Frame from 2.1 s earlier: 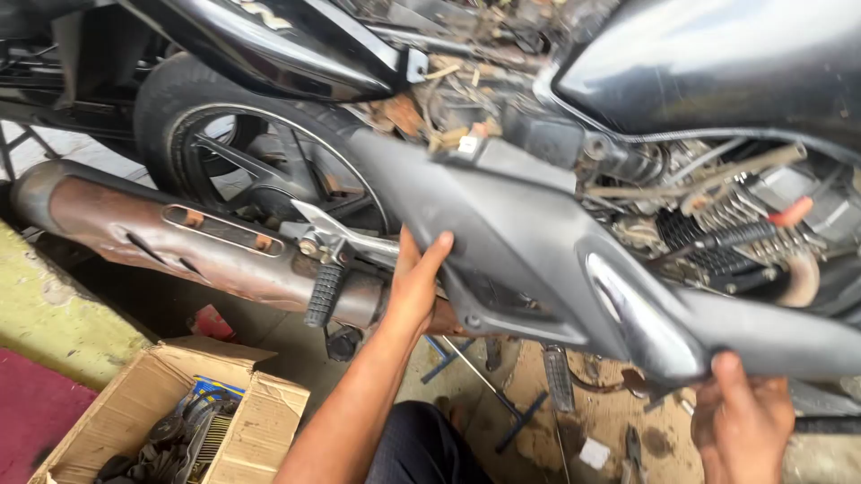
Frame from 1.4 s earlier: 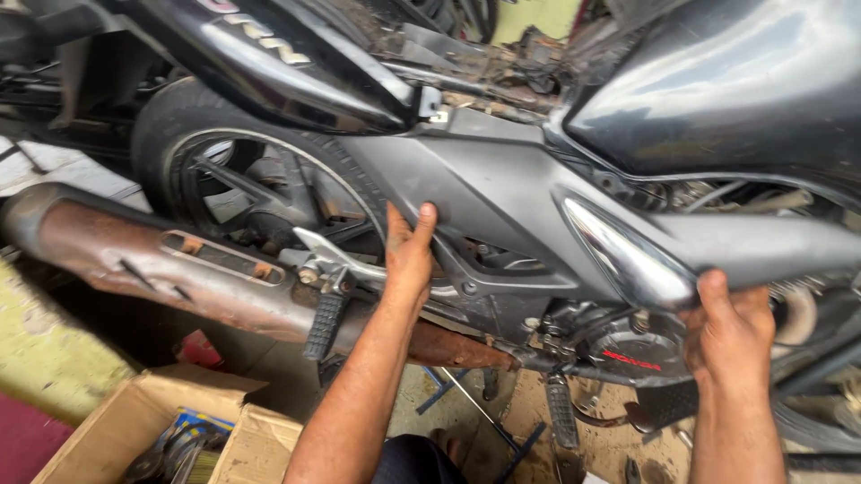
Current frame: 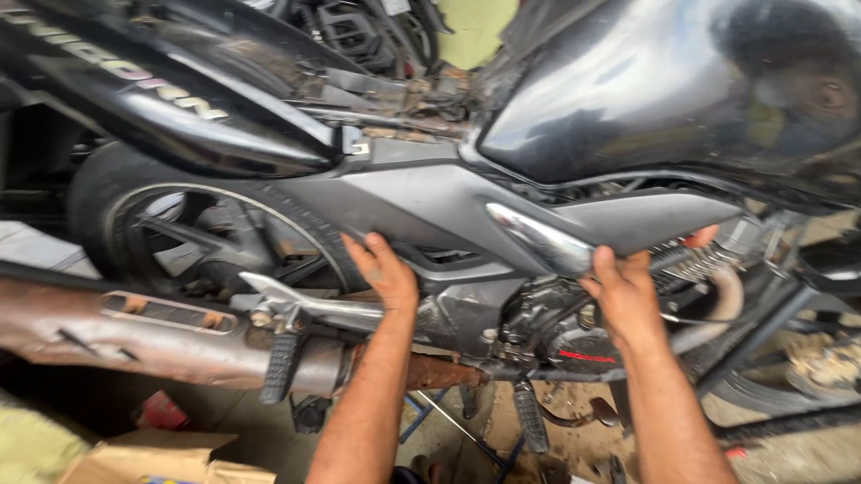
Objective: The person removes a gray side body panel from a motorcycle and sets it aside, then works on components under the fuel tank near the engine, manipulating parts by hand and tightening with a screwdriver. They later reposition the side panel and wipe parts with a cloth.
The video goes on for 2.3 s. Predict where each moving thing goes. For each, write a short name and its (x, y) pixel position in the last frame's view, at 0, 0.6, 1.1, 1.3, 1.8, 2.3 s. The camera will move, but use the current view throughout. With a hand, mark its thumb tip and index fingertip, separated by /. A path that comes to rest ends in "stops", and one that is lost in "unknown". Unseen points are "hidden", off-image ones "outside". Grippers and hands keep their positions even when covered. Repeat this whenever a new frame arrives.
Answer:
gray side body panel: (484, 222) (487, 216) (512, 271) (472, 363) outside outside
left hand: (373, 236)/(346, 227) (376, 229)/(343, 222) (427, 284)/(385, 256) (392, 400)/(351, 369) outside outside
right hand: (604, 248)/(613, 240) (607, 246)/(626, 232) (650, 319)/(665, 305) (620, 428)/(648, 397) outside outside

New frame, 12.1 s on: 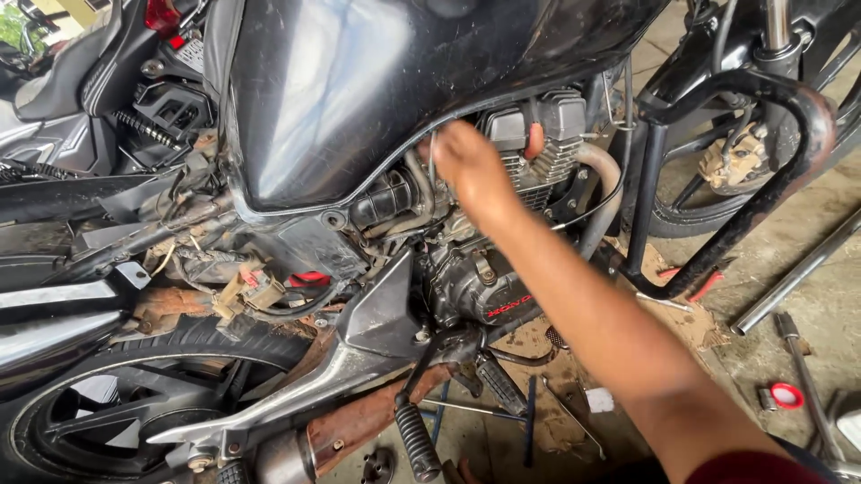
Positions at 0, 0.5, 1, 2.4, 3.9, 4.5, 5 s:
dark gray valve unit with metal pipe: hidden hidden (368, 389) (477, 178) (445, 194) (434, 186) (442, 182)
right hand: (442, 146)/(439, 134) (428, 192)/(429, 177) (450, 214)/(446, 210) (462, 152)/(461, 144) (425, 168)/(430, 150) (405, 133)/(396, 131) (410, 133)/(400, 122)

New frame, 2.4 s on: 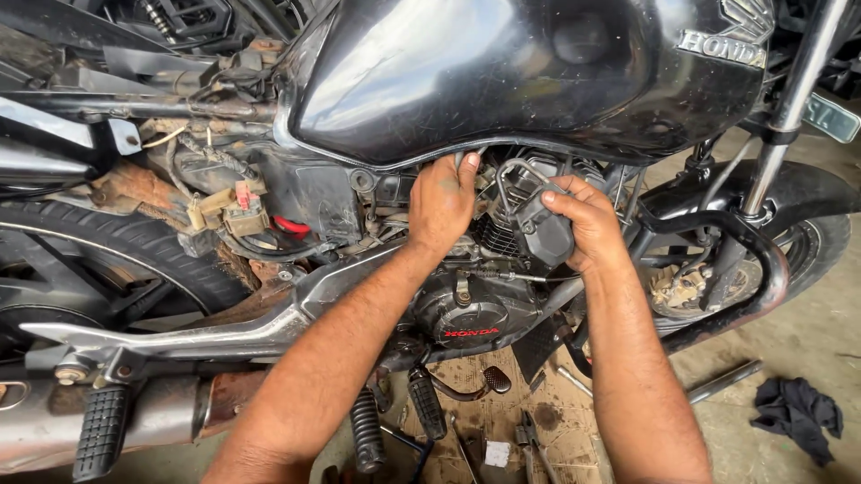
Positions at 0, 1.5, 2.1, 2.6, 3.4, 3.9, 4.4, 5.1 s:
dark gray valve unit with metal pipe: (546, 226) (507, 227) (500, 216) (509, 215) (525, 227) (526, 228) (533, 227) (533, 228)
left hand: (474, 157)/(463, 174) (487, 197)/(469, 167) (482, 175)/(488, 165) (470, 154)/(468, 141) (487, 147)/(496, 147) (491, 149)/(498, 158) stops
right hand: (545, 196)/(543, 187) (498, 195)/(508, 180) (499, 153)/(488, 147) (509, 156)/(502, 141) (518, 172)/(514, 175) (519, 170)/(512, 166) (522, 164)/(516, 159) (519, 164)/(514, 159)

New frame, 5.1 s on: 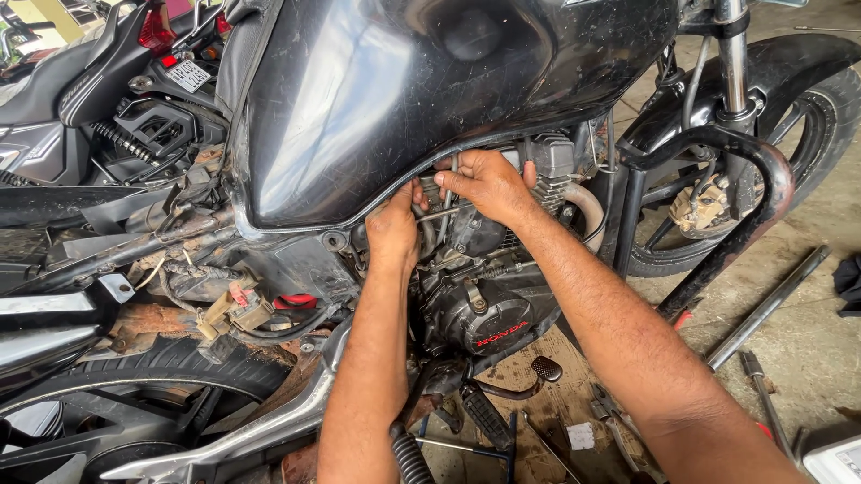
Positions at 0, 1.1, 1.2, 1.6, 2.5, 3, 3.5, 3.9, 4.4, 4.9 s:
dark gray valve unit with metal pipe: (475, 229) (466, 233) (468, 234) (471, 231) (457, 235) (447, 232) stops
left hand: (410, 178)/(416, 177) (398, 176)/(397, 165) (405, 180)/(411, 172) (405, 181)/(407, 176) (433, 232)/(417, 202) (424, 228)/(403, 222) (435, 237)/(418, 212) (430, 227)/(417, 210) (432, 232)/(418, 218) (430, 234)/(417, 220)

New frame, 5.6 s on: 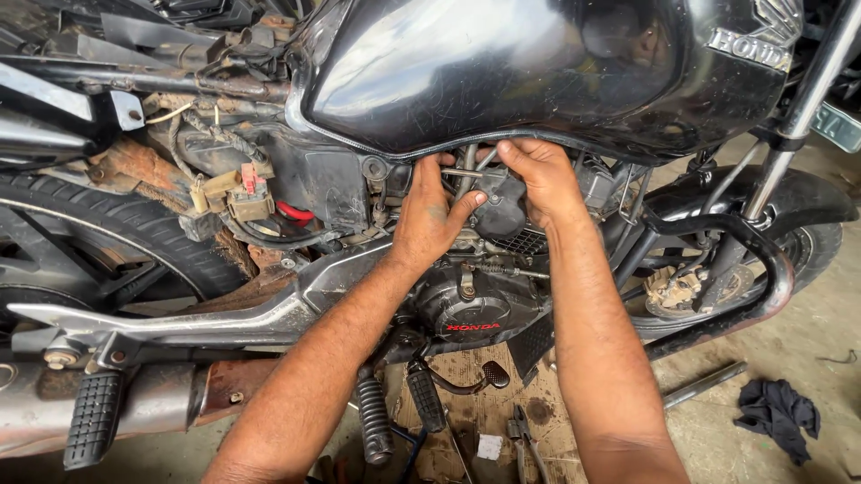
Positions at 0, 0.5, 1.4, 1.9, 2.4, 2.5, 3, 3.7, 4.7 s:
dark gray valve unit with metal pipe: (499, 204) (504, 214) (498, 255) (497, 256) (500, 257) (500, 257) (503, 257) (504, 256) (516, 250)
left hand: (482, 198)/(444, 151) (476, 240)/(499, 168) (456, 282)/(525, 220) (464, 289)/(525, 224) (467, 293)/(526, 223) (469, 294)/(525, 223) (474, 292)/(527, 223) (474, 293)/(527, 219) (478, 274)/(532, 213)
right hand: (502, 144)/(489, 140) (506, 145)/(494, 149) (527, 146)/(519, 146) (534, 141)/(529, 153) (524, 140)/(512, 143) (524, 143)/(513, 144) (534, 138)/(528, 131) (518, 139)/(500, 146) (495, 271)/(549, 222)

